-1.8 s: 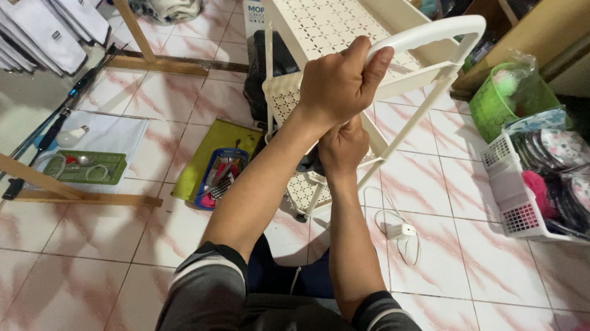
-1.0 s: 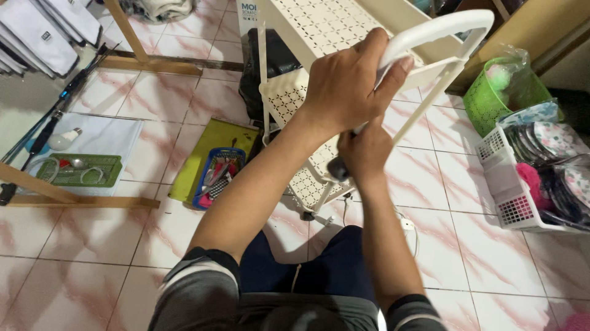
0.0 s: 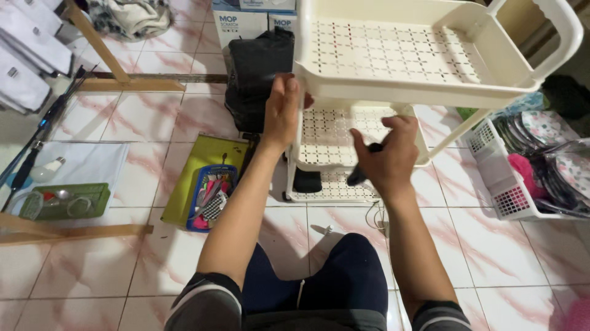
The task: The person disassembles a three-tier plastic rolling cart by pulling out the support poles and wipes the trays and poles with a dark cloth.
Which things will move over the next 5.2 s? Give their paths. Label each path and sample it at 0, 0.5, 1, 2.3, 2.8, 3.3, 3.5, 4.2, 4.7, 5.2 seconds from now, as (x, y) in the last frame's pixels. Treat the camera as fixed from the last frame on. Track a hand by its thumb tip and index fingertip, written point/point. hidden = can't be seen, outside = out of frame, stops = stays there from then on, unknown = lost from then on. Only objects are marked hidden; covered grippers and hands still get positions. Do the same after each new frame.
cream plastic rolling cart frame: (350, 136) (355, 158) (363, 158) (354, 167) (353, 153) (379, 154) stops
cream tray with two handles: (406, 53) (408, 70) (416, 68) (414, 84) (422, 68) (445, 62) (444, 69) (461, 87) (461, 70) (445, 66)
dark cloth: (363, 167) (336, 163) (348, 164) (354, 160) (399, 163) (357, 169) (357, 147) (386, 156) (395, 159) (395, 157)
cream support pole: (297, 115) (309, 133) (315, 129) (315, 137) (299, 147) (318, 112) (325, 116) (350, 151) (354, 153) (351, 148)
left hand: (290, 82)/(303, 81) (319, 94)/(323, 103) (347, 121)/(322, 112) (322, 111)/(324, 97) (310, 114)/(315, 115) (350, 62)/(343, 55) (346, 62)/(345, 68) (367, 88)/(377, 109) (366, 79)/(378, 108) (375, 93)/(380, 107)
right hand: (353, 132)/(386, 119) (333, 118)/(337, 87) (346, 119)/(350, 94) (344, 100)/(353, 99) (405, 125)/(420, 123) (368, 119)/(379, 99) (370, 97)/(385, 63) (391, 112)/(404, 87) (388, 109)/(399, 78) (389, 104)/(395, 82)

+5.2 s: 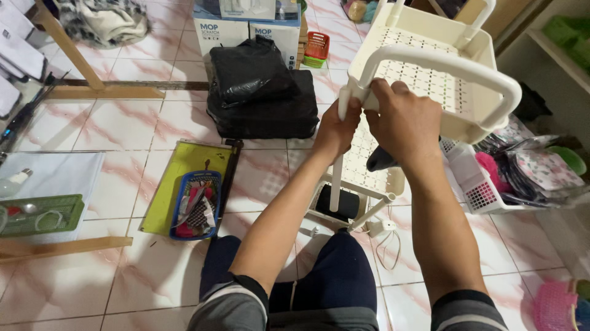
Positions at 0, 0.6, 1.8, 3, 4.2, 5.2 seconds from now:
cream plastic rolling cart frame: (364, 154) (364, 154) (388, 125) (350, 129) (345, 131) (332, 144)
cream tray with two handles: (426, 75) (462, 73) (440, 258) (435, 245) stops
dark cloth: (380, 159) (406, 158) (390, 301) (372, 225) (363, 228) (359, 166)
cream support pole: (338, 152) (337, 151) (410, 143) (401, 142) (379, 142) (412, 129)
left hand: (358, 98)/(363, 112) (343, 91)/(350, 99) (393, 139)/(409, 131) (418, 156)/(423, 137) (362, 199)/(357, 186) (288, 172)/(282, 148)
right hand: (372, 109)/(377, 88) (411, 106)/(428, 81) (401, 277)/(401, 277) (374, 192)/(377, 187) (360, 190)/(365, 181) (348, 177)/(365, 153)

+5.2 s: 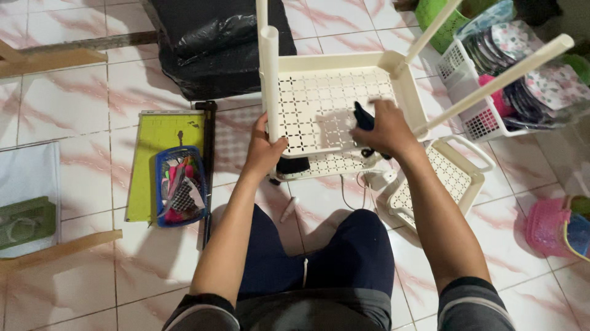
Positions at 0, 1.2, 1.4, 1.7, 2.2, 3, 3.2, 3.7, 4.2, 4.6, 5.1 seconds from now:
cream plastic rolling cart frame: (339, 106) (348, 114) (345, 114) (342, 114) (341, 117) (345, 112) (348, 111) (344, 112) stops
dark cloth: (365, 120) (299, 133) (340, 148) (376, 118) (382, 114) (325, 97) (293, 129) (355, 95) (308, 140) (381, 138) (326, 131)
right hand: (354, 134)/(371, 102) (304, 140)/(289, 137) (357, 149)/(338, 147) (371, 133)/(369, 118) (375, 134)/(374, 113) (325, 113)/(314, 103) (294, 126)/(285, 127) (355, 106)/(346, 89) (320, 146)/(301, 141) (381, 135)/(394, 136) (326, 137)/(340, 147)

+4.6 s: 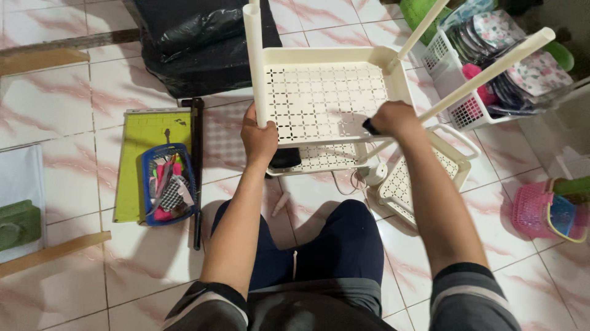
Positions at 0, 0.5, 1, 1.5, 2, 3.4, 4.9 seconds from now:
cream plastic rolling cart frame: (330, 97) (334, 98) (332, 93) (329, 92) (318, 82) (299, 65) (299, 56)
dark cloth: (372, 126) (316, 121) (353, 137) (302, 136) (405, 118) (333, 172) (308, 205)
small white spray bottle: (280, 203) (280, 203) (280, 203) (280, 203) (280, 203) (301, 174) (371, 156)
left hand: (268, 123)/(260, 100) (267, 120)/(259, 100) (270, 118)/(263, 102) (266, 117)/(261, 100) (254, 104)/(248, 92) (311, 174)/(307, 172) (298, 106)/(299, 91)
right hand: (372, 123)/(384, 124) (317, 127)/(331, 136) (366, 145)/(347, 130) (299, 154)/(283, 133) (408, 140)/(407, 118) (341, 173)/(342, 165) (369, 153)/(365, 129)

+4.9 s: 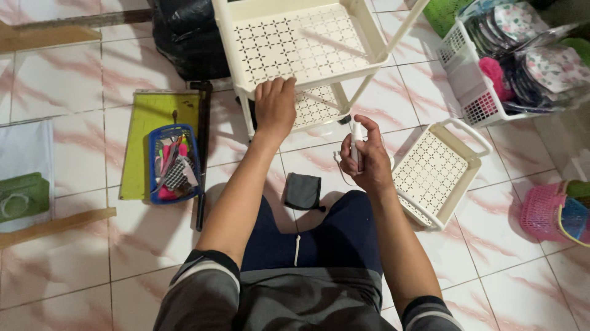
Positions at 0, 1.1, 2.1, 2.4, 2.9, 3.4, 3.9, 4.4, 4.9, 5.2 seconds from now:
cream plastic rolling cart frame: (300, 44) (319, 80) (319, 79) (315, 79) (307, 84) (308, 87) (308, 89) (299, 94) (306, 97) (297, 94)
small white spray bottle: (356, 143) (343, 146) (320, 150) (378, 142) (398, 94) (334, 79) (328, 107) (370, 74) (334, 101) (370, 123)
left hand: (294, 93)/(295, 77) (258, 111)/(254, 104) (254, 117)/(248, 104) (250, 120)/(243, 104) (246, 118)/(238, 98) (286, 147)/(265, 137) (316, 137)/(317, 126) (353, 92)/(354, 91) (322, 121)/(321, 122) (354, 144)/(352, 137)
right hand: (359, 142)/(357, 118) (335, 145)/(345, 132) (315, 147)/(324, 134) (372, 140)/(386, 127) (389, 97)/(402, 80) (332, 83)/(340, 63) (326, 114)/(337, 92) (362, 78)/(376, 60) (324, 107)/(335, 85) (358, 124)/(372, 109)

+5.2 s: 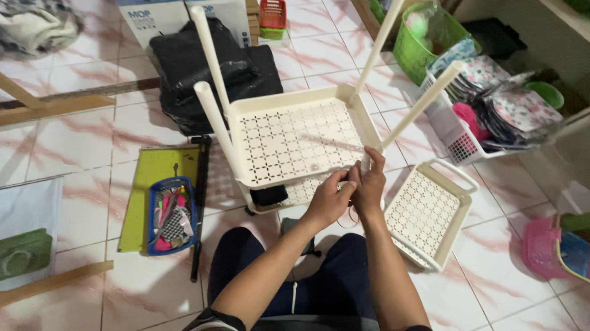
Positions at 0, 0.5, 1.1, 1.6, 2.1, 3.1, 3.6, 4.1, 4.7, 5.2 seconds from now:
cream plastic rolling cart frame: (300, 140) (306, 132) (306, 132) (305, 127) (305, 125) (319, 126) (322, 129) (323, 128) (324, 128) (328, 131)
dark cloth: (297, 234) (303, 230) (324, 211) (406, 147) (305, 163) (314, 172) (287, 186) (373, 165) (360, 167) (287, 197)
small white spray bottle: (365, 164) (337, 201) (334, 206) (332, 211) (332, 211) (332, 211) (332, 211) (332, 211) (332, 211) hidden
left hand: (353, 183)/(351, 177) (301, 223)/(284, 214) (322, 211)/(322, 201) (250, 148)/(230, 134) (249, 155)/(244, 140) (263, 156)/(252, 136) (269, 156)/(254, 134) (266, 157)/(257, 137) (271, 159)/(261, 139) (271, 161)/(260, 136)
right hand: (356, 164)/(368, 151) (335, 204)/(343, 199) (341, 206)/(345, 200) (406, 159)/(425, 149) (295, 183)/(297, 155) (310, 187)/(300, 176) (270, 209)/(274, 188) (383, 159)/(371, 158) (378, 163)/(375, 158) (310, 193)/(315, 180)

